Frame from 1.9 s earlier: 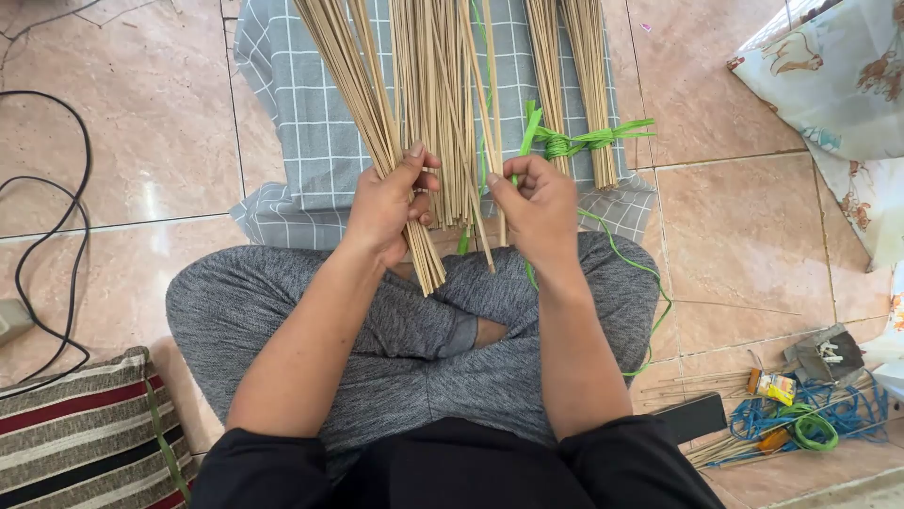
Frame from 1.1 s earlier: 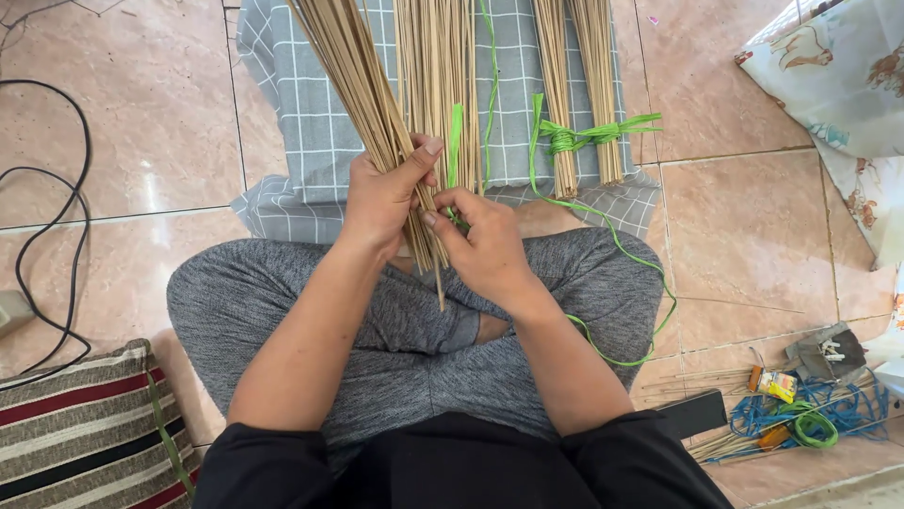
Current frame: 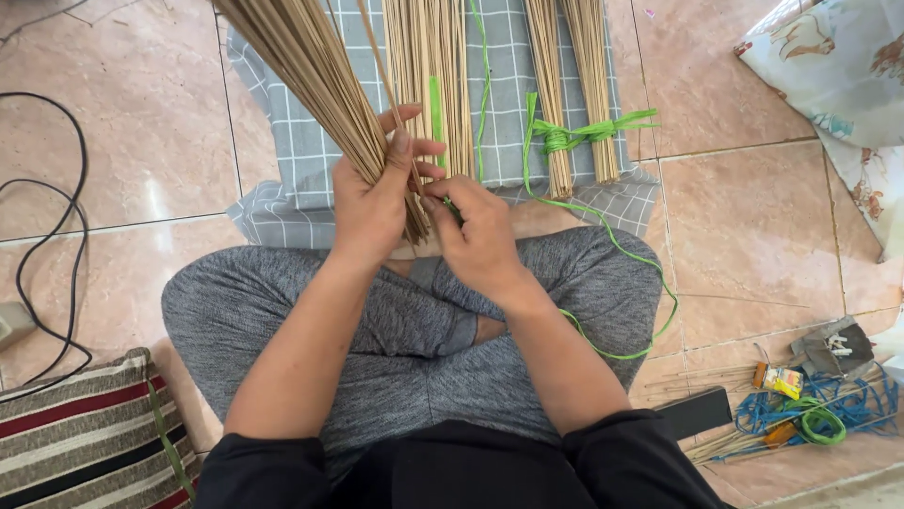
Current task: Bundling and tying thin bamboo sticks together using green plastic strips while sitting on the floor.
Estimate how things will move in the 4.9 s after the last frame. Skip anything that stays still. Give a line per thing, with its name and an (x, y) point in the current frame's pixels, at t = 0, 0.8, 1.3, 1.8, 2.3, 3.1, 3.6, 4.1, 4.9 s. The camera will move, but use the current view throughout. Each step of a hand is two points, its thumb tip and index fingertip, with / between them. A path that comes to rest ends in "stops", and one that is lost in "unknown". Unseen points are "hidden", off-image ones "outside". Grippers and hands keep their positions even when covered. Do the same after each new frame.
bundle of thin bamboo sticks: (314, 68) (205, 50) (238, 28) (208, 71) (245, 53) (251, 58) (263, 74) (221, 274) (299, 251)
green plastic strip: (667, 311) (681, 309) (687, 310) (682, 305) (681, 299) (677, 304) (673, 300) (689, 315) (723, 335)
left hand: (399, 131)/(412, 112) (361, 83)/(368, 74) (360, 84)/(358, 92) (331, 94)/(366, 121) (357, 88)/(392, 90) (392, 136)/(414, 195) (382, 152)/(199, 104) (413, 268)/(402, 242) (467, 243)/(433, 232)
right hand: (429, 194)/(420, 198) (485, 163)/(481, 149) (486, 162)/(482, 148) (408, 218)/(418, 154) (412, 230)/(412, 193) (409, 226)/(418, 200) (471, 201)/(491, 192) (447, 237)/(455, 234) (525, 182)/(536, 173)

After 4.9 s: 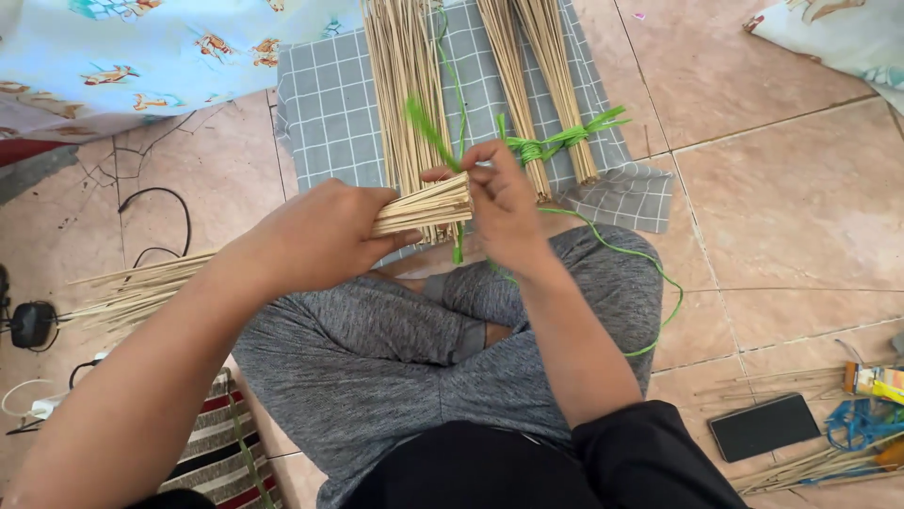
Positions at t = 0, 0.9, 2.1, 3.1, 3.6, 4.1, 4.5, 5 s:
bundle of thin bamboo sticks: (261, 252) (357, 209) (177, 307) (210, 297) (217, 293) (194, 295) (203, 328) (204, 335)
green plastic strip: (678, 297) (658, 309) (591, 314) (430, 296) (425, 267) (387, 237) (413, 254) (417, 269)
left hand: (406, 234)/(387, 231) (394, 227)/(384, 221) (348, 232)/(338, 240) (395, 297)/(385, 297) (403, 258)/(384, 261) (367, 233)/(345, 237) (372, 253)/(361, 257) (375, 280)/(369, 291)
right hand: (462, 178)/(461, 166) (406, 230)/(421, 169) (394, 258)/(382, 248) (425, 264)/(426, 264) (447, 240)/(439, 238) (423, 343)/(424, 329) (427, 305)/(412, 293) (459, 263)/(428, 262)

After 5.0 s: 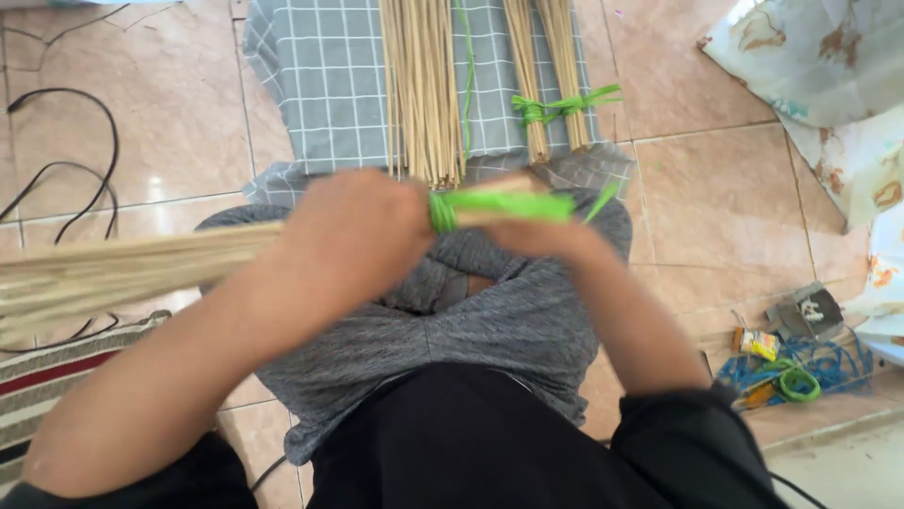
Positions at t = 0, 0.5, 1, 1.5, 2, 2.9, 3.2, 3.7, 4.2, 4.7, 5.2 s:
bundle of thin bamboo sticks: (212, 256) (228, 254) (252, 257) (340, 306) (382, 307) (402, 300) (402, 306) (402, 304) (400, 317) (408, 302) (406, 292)
green plastic strip: (444, 212) (457, 221) (478, 258) (430, 179) (445, 196) (451, 184) (450, 183) (450, 174) (455, 186) (457, 185) (448, 189)
left hand: (405, 216)/(395, 229) (420, 216)/(412, 221) (458, 260)/(439, 258) (426, 157)/(434, 199) (456, 196)/(448, 174) (431, 176)/(439, 164) (438, 179)/(438, 161) (443, 181)/(434, 155) (456, 179)/(459, 171) (439, 174)/(454, 201) (393, 146)/(406, 151)
right hand: (479, 213)/(452, 208) (462, 223)/(439, 193) (494, 123)/(476, 134) (490, 228)/(468, 221) (469, 210)/(477, 218) (464, 165)/(452, 156) (456, 163)/(456, 137) (449, 177)/(445, 178) (452, 146)/(451, 175) (477, 187)/(452, 141) (473, 209)/(463, 202)

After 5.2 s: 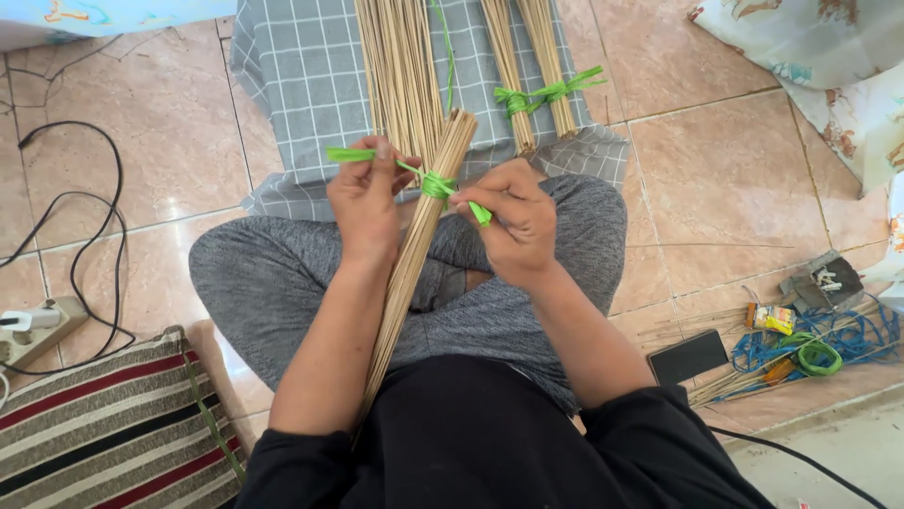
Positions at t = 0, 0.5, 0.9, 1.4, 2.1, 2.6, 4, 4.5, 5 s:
bundle of thin bamboo sticks: (401, 287) (410, 292) (463, 198) (555, 45) (536, 14) (522, 33) stops
green plastic strip: (436, 185) (448, 187) (648, 179) (579, 157) (546, 105) stops
left hand: (382, 146)/(395, 151) (399, 161)/(417, 180) (261, 209)/(263, 172) (235, 230)/(228, 231) (248, 221)/(229, 220) (381, 133)/(369, 131) (399, 121)/(375, 131) (412, 138)/(402, 149) (407, 155)/(410, 159)
right hand: (459, 201)/(449, 195) (469, 224)/(427, 221) (639, 197)/(644, 157) (581, 152)/(592, 101) (536, 106)/(542, 77) (459, 162)/(472, 139) (423, 157)/(437, 125) (424, 167)/(429, 141) (422, 161)/(425, 141)

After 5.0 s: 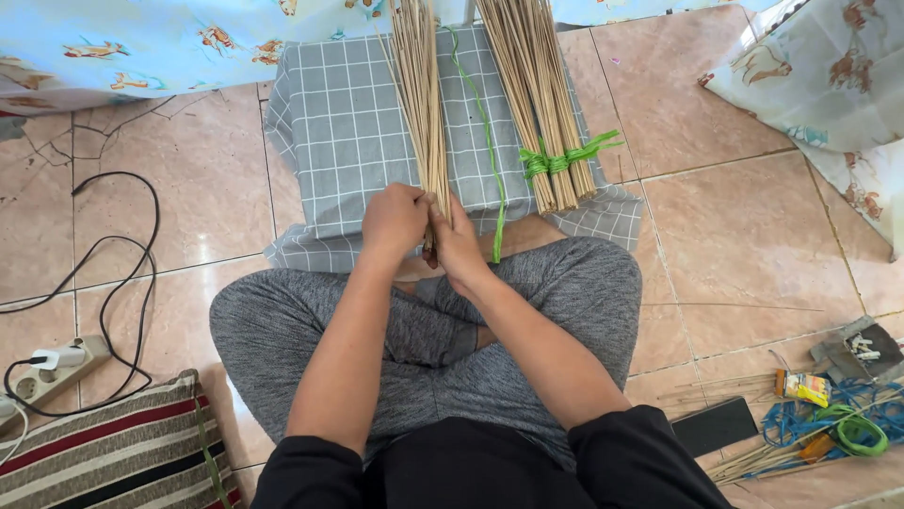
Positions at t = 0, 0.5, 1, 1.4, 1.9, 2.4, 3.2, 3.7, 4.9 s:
bundle of thin bamboo sticks: (422, 116) (427, 128) (390, 144) (440, 155) (483, 60) (466, 70) (447, 74) (443, 78) (345, 115)
left hand: (421, 202)/(425, 204) (420, 174)/(407, 175) (427, 163)/(424, 169) (452, 232)/(454, 228) (454, 175)/(440, 133) (439, 153)/(435, 139) (440, 152)/(435, 145) (434, 157)/(433, 161) (384, 126)/(395, 145)
right hand: (436, 206)/(439, 186) (438, 213)/(445, 191) (422, 249)/(427, 222) (452, 209)/(492, 138) (385, 101)/(392, 67) (381, 114)/(393, 123) (373, 113)/(378, 89) (373, 124)/(377, 101) (514, 200)/(499, 190)

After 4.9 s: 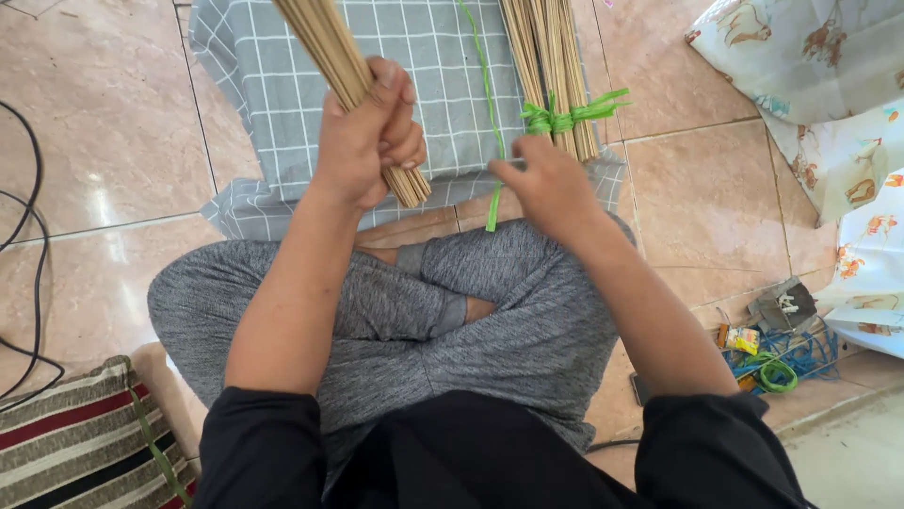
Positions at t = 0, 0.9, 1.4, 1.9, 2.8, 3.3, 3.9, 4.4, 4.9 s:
bundle of thin bamboo sticks: (333, 49) (224, 34) (270, 10) outside (152, 230) (259, 231) (237, 213) (262, 214) (333, 217)
green plastic strip: (492, 102) (507, 227) (486, 152) (486, 158) (501, 145) (511, 262) (494, 259) (494, 263) (491, 266)
left hand: (393, 73)/(402, 100) (319, 71)/(349, 134) (455, 134)/(480, 108) (456, 146)/(456, 135) (438, 252)/(378, 231) (457, 230)/(410, 214) (449, 211)/(415, 194) (466, 216)/(437, 138) (477, 220)/(469, 145)
right hand: (514, 171)/(499, 159) (635, 233)/(636, 230) (413, 228)/(401, 191) (405, 211)/(407, 206) (435, 234)/(421, 184) (496, 157)/(526, 64) (474, 160)/(468, 131) (447, 175)/(473, 114) (462, 169)/(474, 117)

